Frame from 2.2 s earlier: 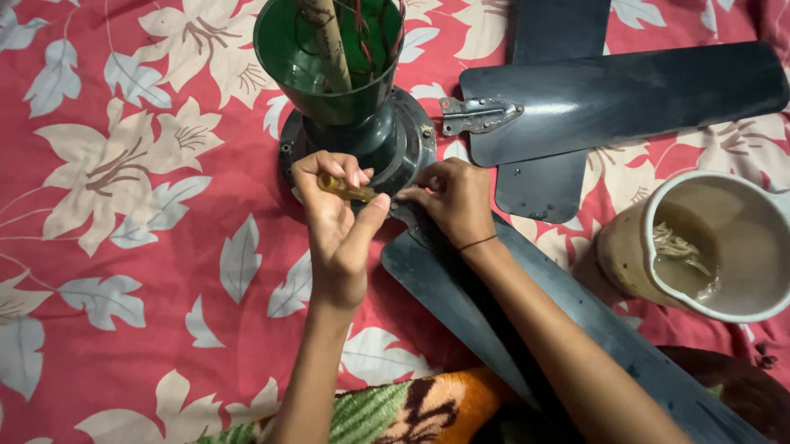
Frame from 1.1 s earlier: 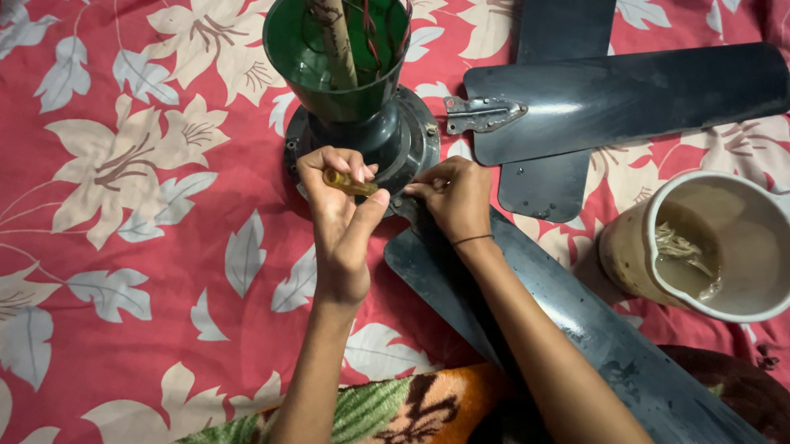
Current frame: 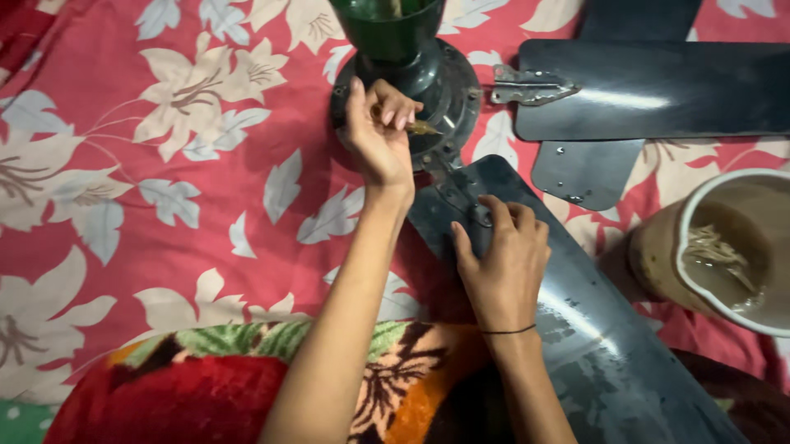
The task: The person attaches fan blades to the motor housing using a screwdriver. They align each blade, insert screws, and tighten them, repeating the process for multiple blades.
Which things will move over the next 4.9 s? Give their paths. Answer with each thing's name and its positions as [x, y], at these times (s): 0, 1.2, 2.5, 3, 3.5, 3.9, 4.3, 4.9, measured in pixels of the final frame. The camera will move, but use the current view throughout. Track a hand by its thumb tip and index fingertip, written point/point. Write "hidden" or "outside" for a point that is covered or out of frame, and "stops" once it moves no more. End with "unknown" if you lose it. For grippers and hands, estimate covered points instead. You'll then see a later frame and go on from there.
amber-handled screwdriver: [417, 127] [397, 107] [408, 107] [415, 120] hidden hidden hidden [431, 107]
dark fan blade with wet patches: [568, 318] [552, 293] [549, 296] [548, 299] [547, 298] [545, 297] [548, 298] [515, 283]
left hand: [351, 81]/[383, 119] [344, 69]/[368, 82] [414, 69]/[389, 85] [407, 115]/[395, 105] [444, 97]/[414, 94] [406, 88]/[408, 94] [408, 123]/[404, 117] [428, 119]/[431, 96]
right hand: [457, 227]/[484, 198] [440, 216]/[464, 188] [423, 208]/[445, 182] [419, 208]/[439, 184] [417, 205]/[435, 181] [414, 207]/[432, 182] [415, 211]/[434, 185] [426, 125]/[432, 107]

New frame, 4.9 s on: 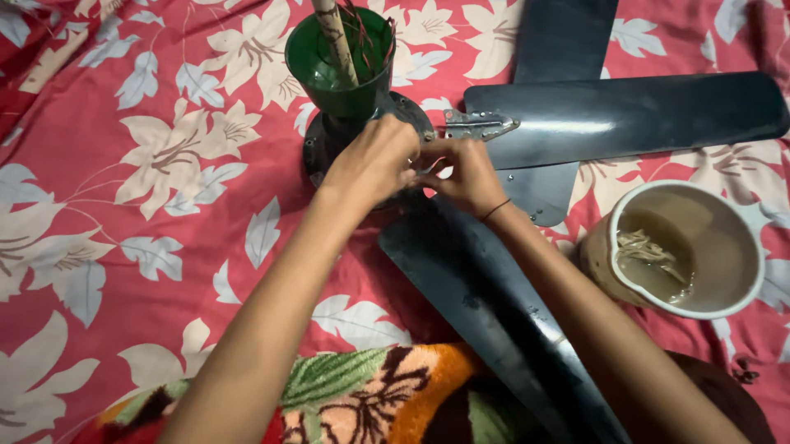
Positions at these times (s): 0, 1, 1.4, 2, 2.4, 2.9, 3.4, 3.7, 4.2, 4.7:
amber-handled screwdriver: [412, 162] [392, 145] [382, 148] [376, 151] [390, 156] [379, 156] [383, 164] [386, 166] [382, 161] [392, 161]
left hand: [410, 172]/[411, 152] [407, 136]/[394, 112] [390, 149]/[387, 134] [390, 136]/[376, 110] [388, 151]/[399, 126] [407, 130]/[387, 107] [400, 145]/[399, 119] [398, 137]/[394, 112] [404, 132]/[392, 111] [381, 147]/[381, 115]
right hand: [409, 178]/[413, 161] [457, 204]/[458, 173] [450, 216]/[447, 196] [441, 224]/[444, 202] stops

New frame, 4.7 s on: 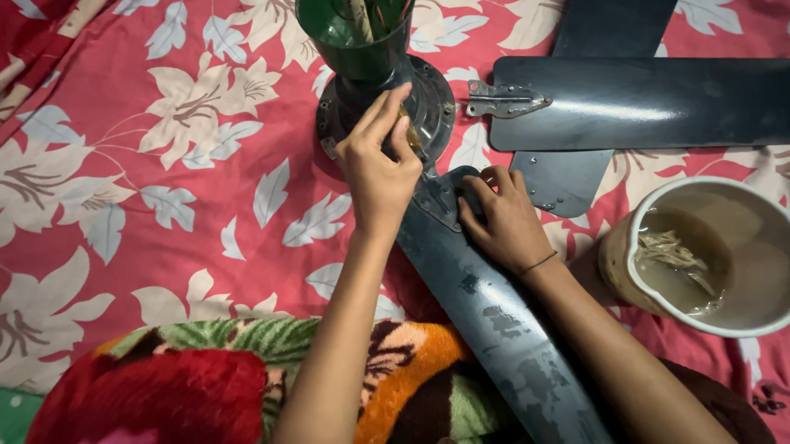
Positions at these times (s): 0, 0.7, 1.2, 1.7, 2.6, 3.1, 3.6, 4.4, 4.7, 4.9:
amber-handled screwdriver: [410, 136] [391, 133] [401, 127] [400, 136] [410, 164] [397, 173] [436, 187] [380, 129] stops
left hand: [399, 120]/[402, 85] [404, 103]/[396, 89] [408, 120]/[411, 95] [404, 111]/[391, 82] [389, 140]/[379, 97] [386, 153]/[365, 145] [433, 171]/[419, 149] [386, 124]/[363, 101] [389, 126]/[362, 108] [386, 125]/[360, 106]

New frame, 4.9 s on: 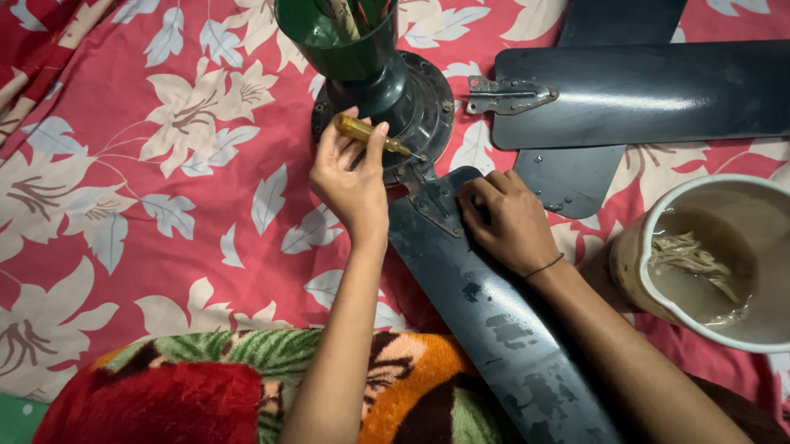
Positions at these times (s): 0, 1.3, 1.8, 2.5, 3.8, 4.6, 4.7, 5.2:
amber-handled screwdriver: [374, 137] [404, 141] [413, 153] [406, 150] [398, 149] [419, 158] [418, 157] [412, 151]
left hand: [384, 127]/[356, 109] [401, 132]/[391, 124] [407, 156]/[404, 138] [398, 150]/[381, 146] [380, 145]/[387, 141] [400, 137]/[391, 135] [401, 144]/[391, 140] [379, 74]/[402, 126]

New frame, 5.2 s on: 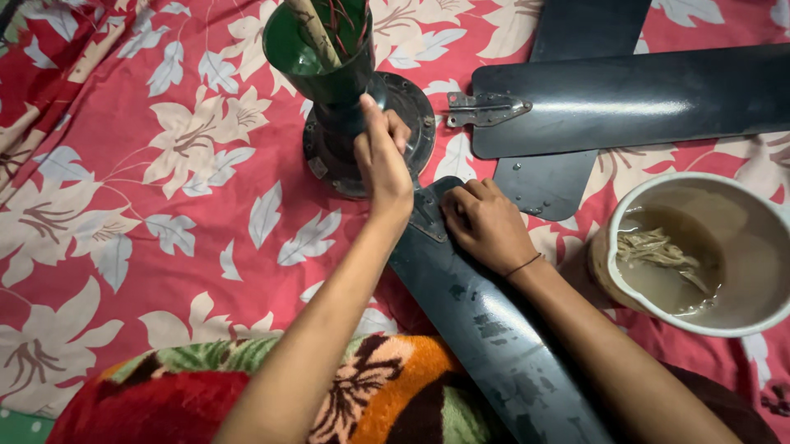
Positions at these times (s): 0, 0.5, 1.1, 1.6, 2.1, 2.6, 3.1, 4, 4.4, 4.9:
amber-handled screwdriver: [402, 166] [395, 160] [397, 145] [418, 141] [433, 146] [465, 146] [483, 162] [452, 155] [442, 166] [456, 168]
dark fan blade with wet patches: [497, 319] [497, 315] [509, 346] stops
left hand: [366, 95]/[391, 143] [385, 73]/[390, 122] [401, 75]/[424, 86] [415, 120]/[404, 108] [385, 193]/[374, 146] [383, 223]/[382, 197] [387, 217]/[385, 195] [388, 215]/[386, 193] [388, 213]/[385, 191] [384, 208]/[383, 187]
right hand: [447, 214]/[451, 204] [449, 216]/[453, 206] [394, 160]/[399, 145] [407, 155]/[404, 121] [452, 148]/[442, 143] [486, 141]/[488, 129] [510, 160]/[512, 149] [483, 155]/[460, 147] [464, 156]/[476, 153] [473, 142]/[479, 142]

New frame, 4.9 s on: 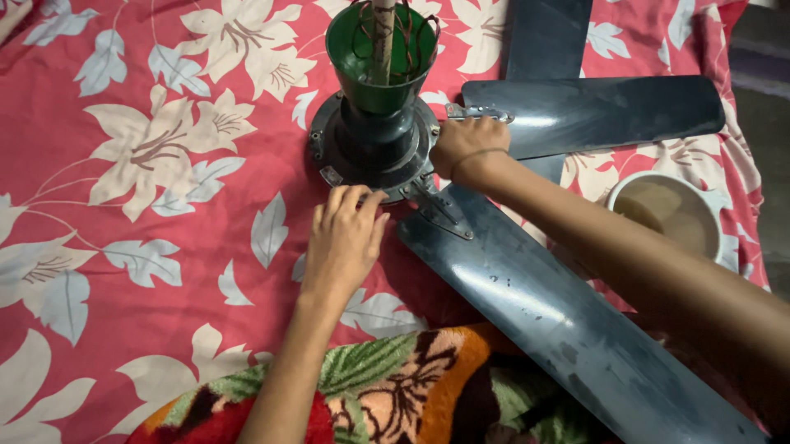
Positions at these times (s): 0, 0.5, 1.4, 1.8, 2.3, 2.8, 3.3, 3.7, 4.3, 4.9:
amber-handled screwdriver: [431, 173] [446, 161] [426, 172] [432, 174] [439, 175] [652, 267] [634, 274] hidden hidden hidden
dark fan blade with wet patches: [568, 318] [568, 318] [568, 318] [568, 318] [568, 318] [622, 377] [614, 369] [551, 317] [493, 350] [321, 389]
fan motor housing with green canopy: [375, 130] [375, 130] [375, 130] [375, 130] [375, 130] [375, 130] [375, 130] [375, 130] [370, 122] [348, 114]
left hand: [386, 215]/[380, 194] [385, 213]/[379, 190] [379, 210]/[375, 190] [379, 207]/[375, 187] [382, 220]/[379, 195] [453, 277]/[452, 251] [451, 278]/[448, 251] [399, 238]/[378, 230] [387, 250]/[385, 244] [280, 229]/[276, 236]
right hand: [447, 149]/[449, 149] [456, 160]/[454, 142] [447, 168]/[457, 161] [439, 171]/[442, 170] [459, 188]/[460, 180] [667, 282]/[662, 270] [637, 287]/[630, 275] [530, 259]/[532, 242] [478, 268]/[497, 257] [359, 316]/[367, 304]

